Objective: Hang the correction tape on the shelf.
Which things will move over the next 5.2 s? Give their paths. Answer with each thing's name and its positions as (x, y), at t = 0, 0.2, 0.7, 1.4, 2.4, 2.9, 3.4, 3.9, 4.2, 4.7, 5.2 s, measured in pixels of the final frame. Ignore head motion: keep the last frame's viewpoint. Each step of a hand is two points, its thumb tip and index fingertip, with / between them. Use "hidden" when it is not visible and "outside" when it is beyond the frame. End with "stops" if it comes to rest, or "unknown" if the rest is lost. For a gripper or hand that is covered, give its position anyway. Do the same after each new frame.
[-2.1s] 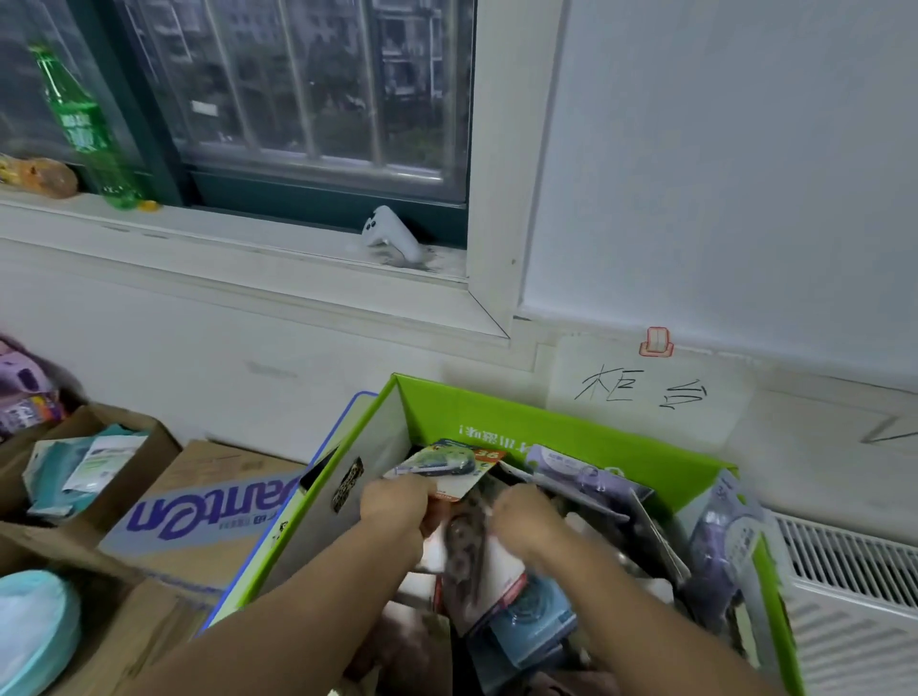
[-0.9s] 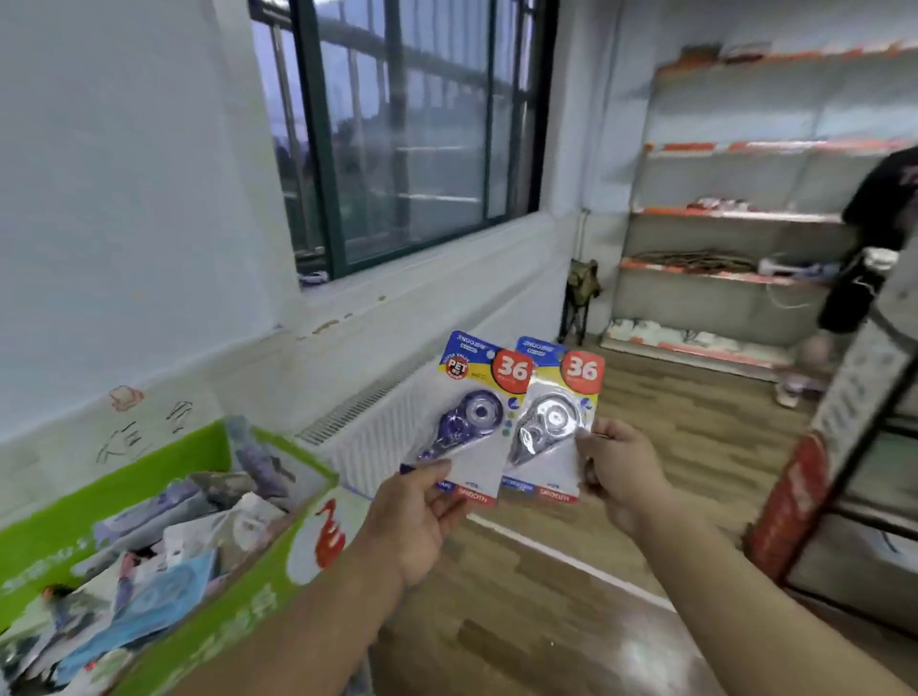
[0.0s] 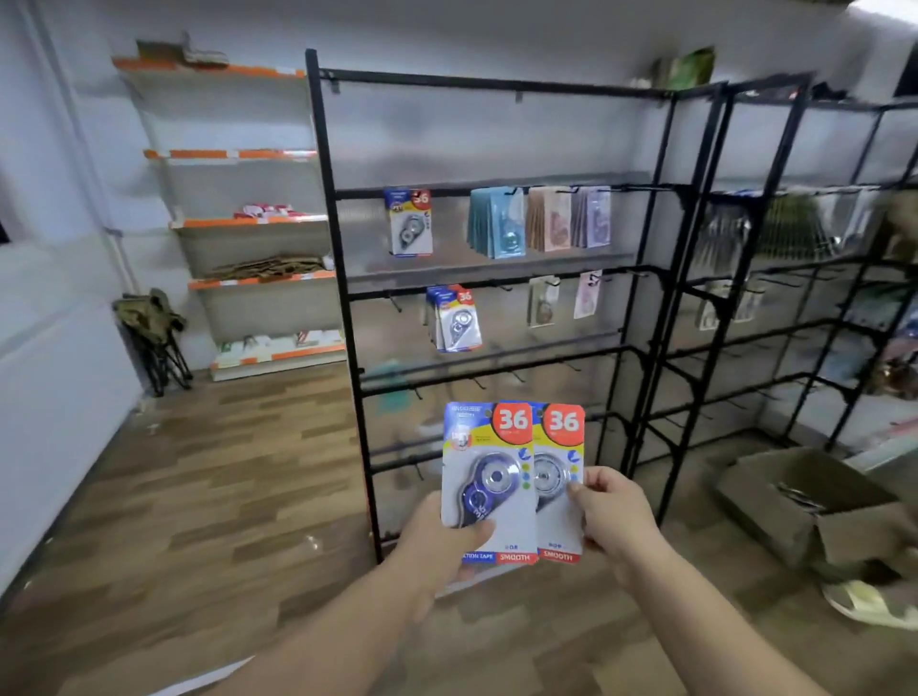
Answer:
red-and-blue card pack of dark blue correction tape: (489, 482) (489, 417) (472, 329) (431, 268) (415, 330) (409, 336) (404, 334) (399, 317) stops
red-and-blue card pack of grey correction tape: (552, 482) (544, 420) (510, 329) (455, 269) (469, 289) (467, 295) (462, 302) (474, 306) (449, 269) (427, 229) (420, 231)
left hand: (493, 527)/(485, 506) (493, 449)/(484, 433) (468, 336)/(467, 339) (434, 273)/(428, 279) (423, 327)/(416, 347) (411, 330)/(408, 353) (400, 334)/(404, 348) (408, 350)/(411, 364) (410, 296)/(416, 305) (416, 257)/(419, 267) (409, 259)/(415, 268)
right hand: (572, 483)/(566, 490) (563, 421)/(557, 424) (522, 328)/(517, 330) (458, 269)/(457, 271) (484, 288)/(481, 288) (482, 293)/(480, 293) (477, 299)/(475, 299) (490, 303)/(488, 302) (465, 269)/(462, 267) (444, 225)/(443, 230) (436, 222)/(437, 229)

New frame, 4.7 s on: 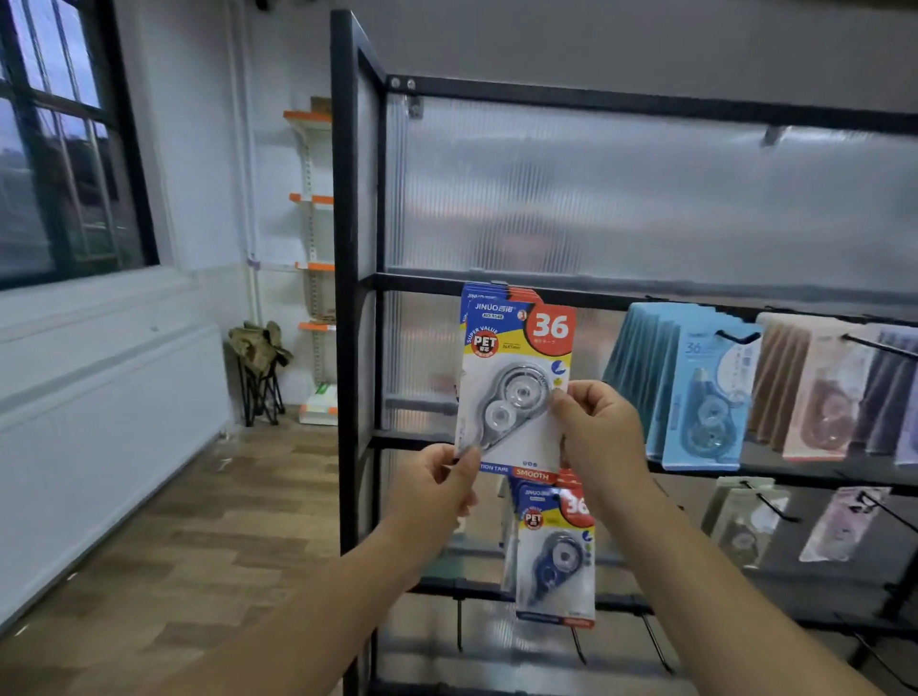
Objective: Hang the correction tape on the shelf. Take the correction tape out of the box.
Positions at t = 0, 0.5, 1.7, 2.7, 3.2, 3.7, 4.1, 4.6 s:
red-and-blue card pack of grey correction tape: (515, 390) (497, 391) (496, 363) hidden hidden hidden hidden hidden
left hand: (475, 449)/(478, 470) (460, 448)/(467, 473) (435, 430)/(443, 437) outside unknown
right hand: (557, 386)/(551, 399) (539, 379)/(537, 397) (524, 354)/(527, 369) outside unknown

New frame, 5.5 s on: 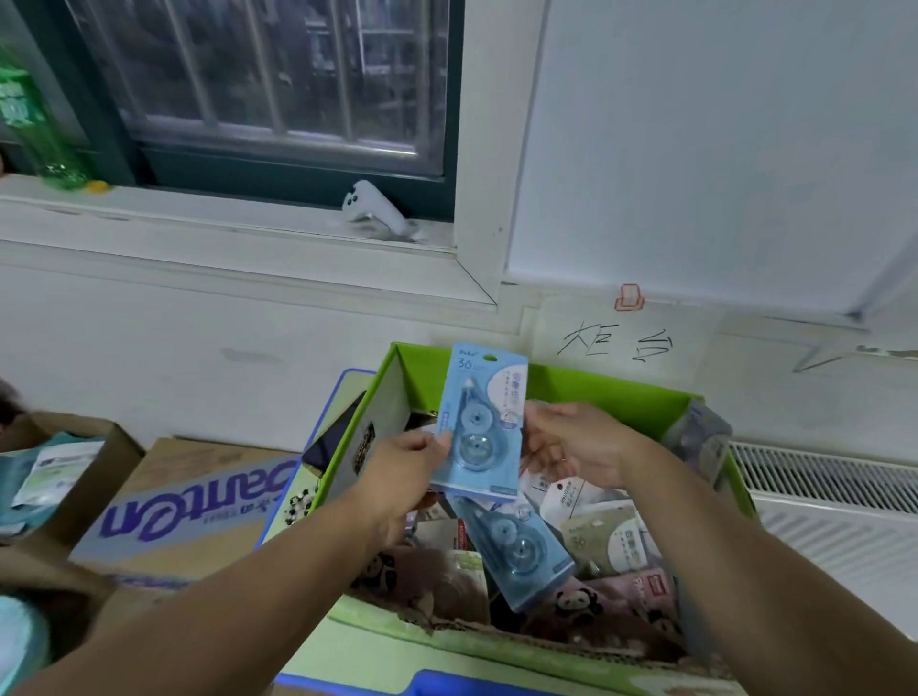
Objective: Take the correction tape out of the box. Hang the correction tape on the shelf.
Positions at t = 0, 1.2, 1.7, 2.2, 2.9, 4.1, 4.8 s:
light blue correction tape pack: (482, 423) (475, 397) (795, 530) hidden hidden hidden hidden
purple correction tape pack: hidden (579, 400) outside hidden hidden hidden hidden
left hand: (450, 432)/(457, 455) (443, 416)/(454, 429) (733, 543)/(745, 560) unknown
right hand: (519, 413)/(514, 429) (591, 395)/(591, 399) outside unknown

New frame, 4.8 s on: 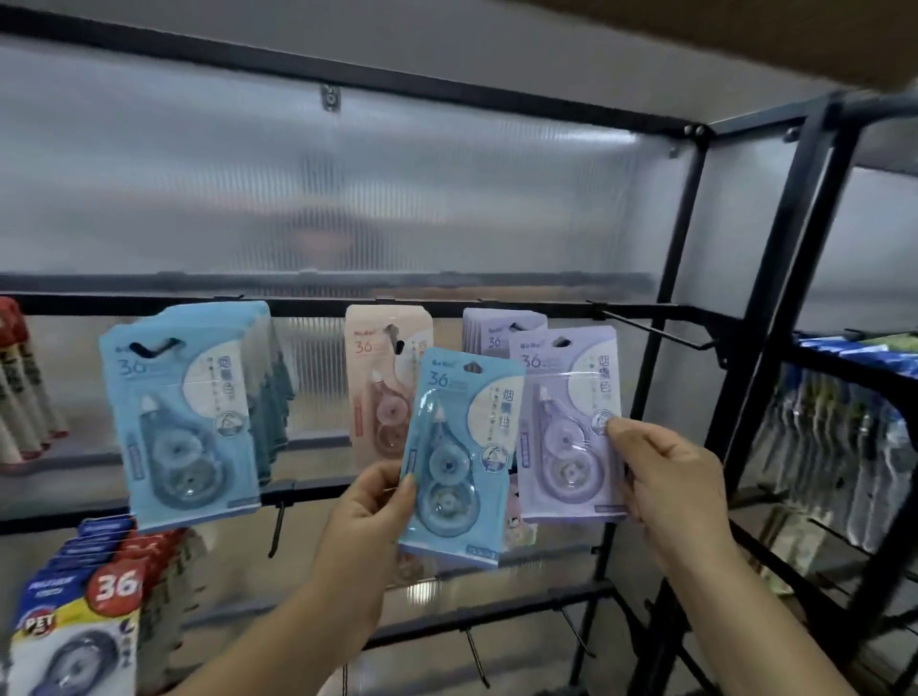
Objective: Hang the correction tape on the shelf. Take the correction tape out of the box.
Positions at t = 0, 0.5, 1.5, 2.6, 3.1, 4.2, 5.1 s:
light blue correction tape pack: (462, 456) (454, 464) (152, 459) (110, 463) stops
purple correction tape pack: (568, 425) (529, 392) (512, 393) stops
left hand: (418, 476)/(435, 479) (414, 488)/(429, 491) (89, 500)/(122, 499) outside unknown
right hand: (607, 420)/(602, 425) (553, 383)/(546, 401) (173, 396)/(201, 445) outside unknown

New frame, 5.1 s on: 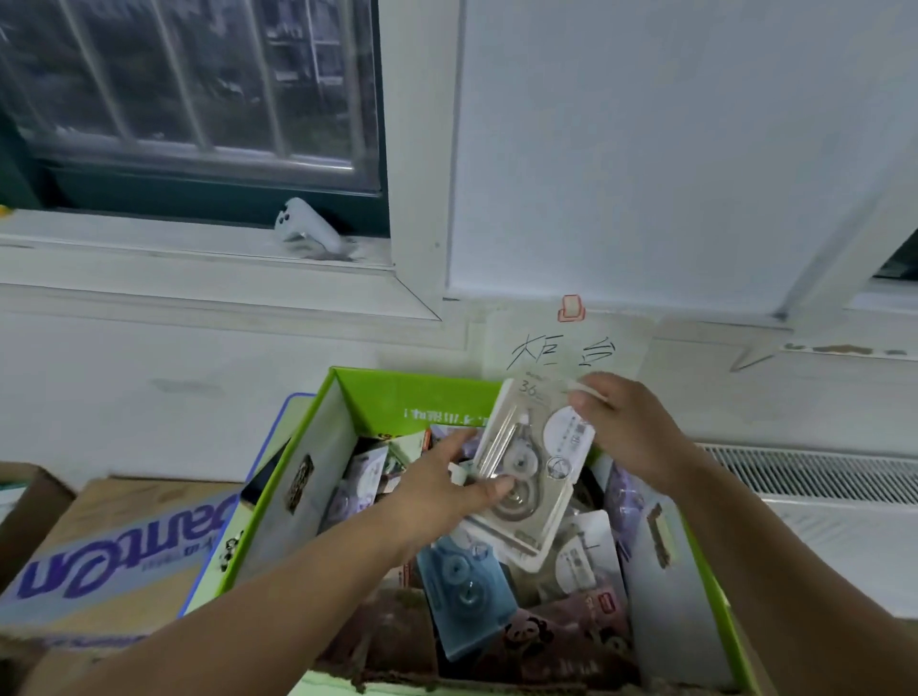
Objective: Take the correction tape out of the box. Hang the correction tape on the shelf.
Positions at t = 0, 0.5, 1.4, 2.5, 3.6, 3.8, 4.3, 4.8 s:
olive-beige correction tape pack: (528, 462) (466, 451) (383, 476) (663, 594) hidden hidden hidden hidden
white correction tape pack: (495, 542) (507, 517) (463, 507) outside hidden hidden hidden hidden
left hand: (511, 478)/(492, 436) (449, 469)/(458, 477) (378, 487)/(370, 492) (617, 613)/(629, 603) unknown
right hand: (571, 391)/(577, 412) (513, 467)/(497, 466) (468, 466)/(482, 473) outside unknown

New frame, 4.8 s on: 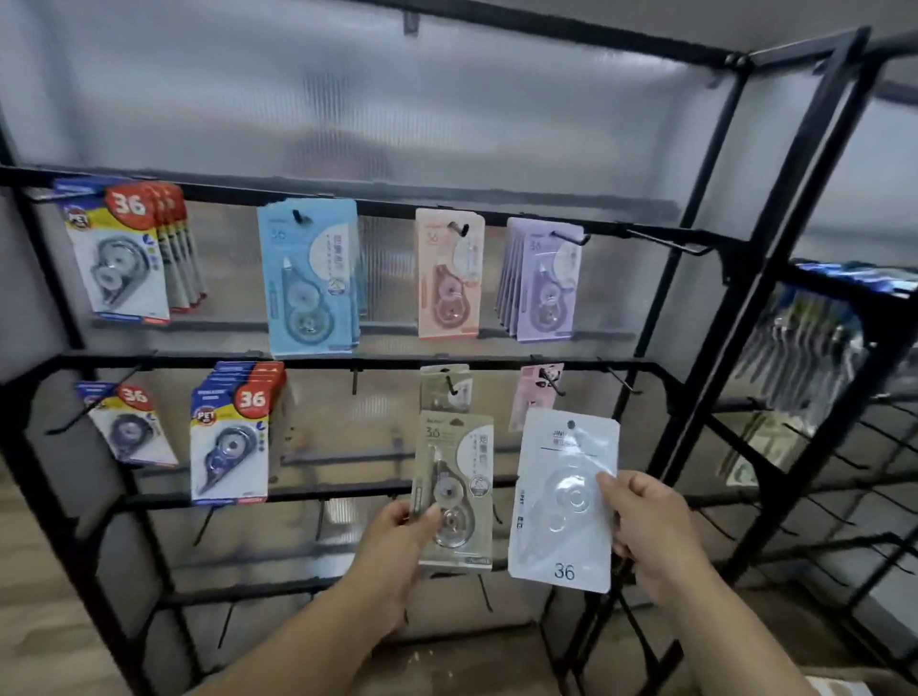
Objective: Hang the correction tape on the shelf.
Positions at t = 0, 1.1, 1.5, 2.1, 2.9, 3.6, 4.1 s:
olive-beige correction tape pack: (453, 489) (454, 423) (464, 392) (468, 386) stops
white correction tape pack: (564, 499) (565, 420) (627, 385) (696, 303) (722, 309) (648, 275) (644, 275)
left hand: (441, 506)/(442, 504) (452, 444)/(450, 450) (473, 413)/(463, 417) (536, 396)/(541, 393) (535, 395)/(538, 392) (542, 388)/(545, 383) (424, 465)/(430, 461)
right hand: (597, 477)/(591, 492) (579, 412)/(574, 420) (643, 375)/(639, 388) (719, 288)/(714, 295) (728, 287)/(731, 292) (665, 260)/(670, 265) (458, 401)/(461, 412)

